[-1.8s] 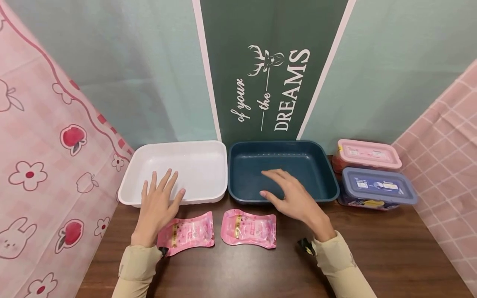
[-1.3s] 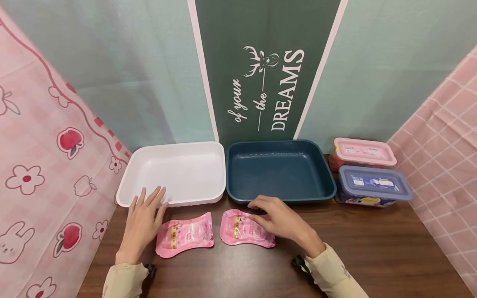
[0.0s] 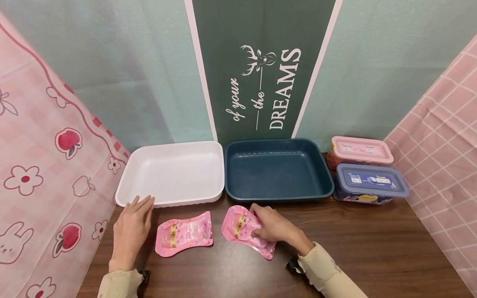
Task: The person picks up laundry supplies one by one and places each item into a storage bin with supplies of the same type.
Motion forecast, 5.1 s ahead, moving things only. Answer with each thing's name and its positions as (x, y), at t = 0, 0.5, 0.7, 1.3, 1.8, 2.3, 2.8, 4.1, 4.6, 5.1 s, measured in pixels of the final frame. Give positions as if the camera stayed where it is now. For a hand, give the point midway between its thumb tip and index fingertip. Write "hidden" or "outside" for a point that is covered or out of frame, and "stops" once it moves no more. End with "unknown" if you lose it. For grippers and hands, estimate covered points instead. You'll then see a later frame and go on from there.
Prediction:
pink detergent pouch: (247, 231) (240, 228) (236, 220) (224, 197) (213, 184) (207, 174) (200, 170) (196, 173) stops
right hand: (255, 228) (248, 226) (243, 217) (231, 193) (222, 178) (216, 169) (210, 165) (205, 168) (210, 163) (212, 167)

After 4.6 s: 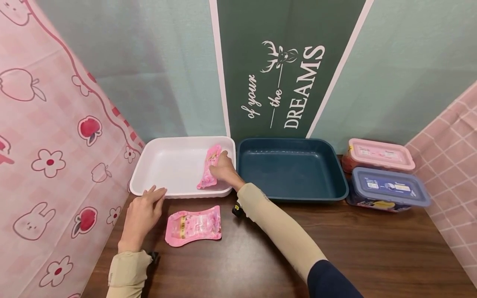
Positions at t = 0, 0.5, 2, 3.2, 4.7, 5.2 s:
right hand: (222, 159) (224, 162) (212, 172) (197, 221) (204, 226) (204, 224)

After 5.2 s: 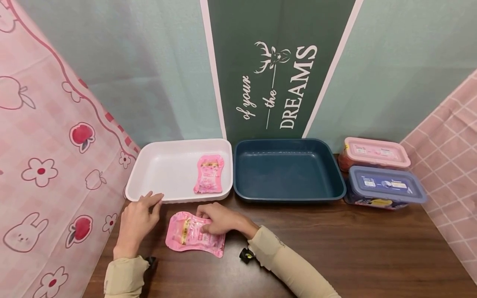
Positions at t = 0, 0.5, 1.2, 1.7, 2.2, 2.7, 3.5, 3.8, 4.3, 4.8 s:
pink detergent pouch: (195, 233) (192, 222) (189, 197) (183, 183) (182, 172) (182, 170) (179, 175) stops
right hand: (203, 229) (201, 217) (197, 192) (193, 183) (192, 169) (191, 168) (188, 175) stops

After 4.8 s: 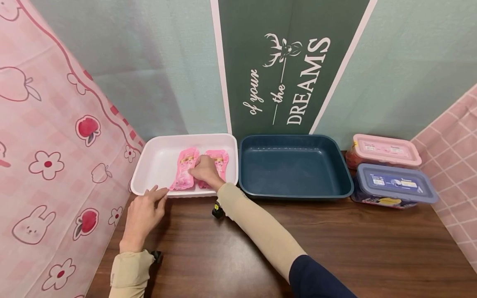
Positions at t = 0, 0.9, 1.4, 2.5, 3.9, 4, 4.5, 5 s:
blue laundry pod box: (395, 186) (395, 186) (395, 186) (395, 186) (389, 187) (389, 189) (389, 201) (385, 211)
left hand: (168, 194) (168, 194) (169, 195) (234, 189) (323, 207) (330, 210) (347, 226) (362, 234)
right hand: (194, 172) (197, 171) (202, 162) (322, 147) (415, 179) (416, 181) (417, 194) (416, 205)

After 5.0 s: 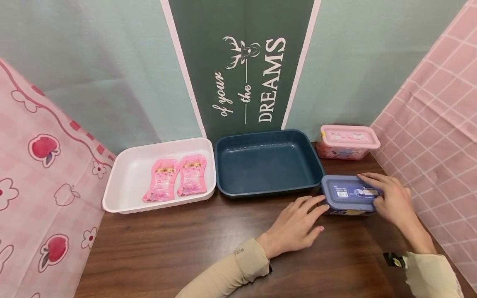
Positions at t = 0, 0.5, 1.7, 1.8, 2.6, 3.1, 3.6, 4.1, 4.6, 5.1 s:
blue laundry pod box: (353, 195) (347, 202) (325, 209) (323, 210) (307, 210) (301, 207) (294, 209) (289, 211) (287, 200) (280, 184)
left hand: (333, 219) (334, 221) (307, 220) (303, 215) (281, 211) (274, 210) (266, 211) (261, 213) (255, 201) (246, 183)
right hand: (379, 186) (376, 194) (358, 201) (355, 202) (342, 203) (339, 204) (331, 208) (330, 210) (329, 199) (324, 181)

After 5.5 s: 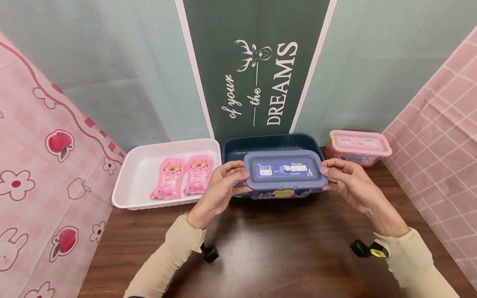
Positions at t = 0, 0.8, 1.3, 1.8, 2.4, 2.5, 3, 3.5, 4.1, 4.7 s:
blue laundry pod box: (284, 173) (277, 153) (275, 145) (271, 140) (270, 140) (270, 141) (268, 144) stops
left hand: (252, 171) (247, 147) (248, 137) (247, 133) (248, 138) (248, 139) (249, 143) stops
right hand: (329, 170) (317, 150) (313, 141) (305, 133) (301, 135) (301, 136) (299, 139) (298, 141) (297, 141) (314, 137)

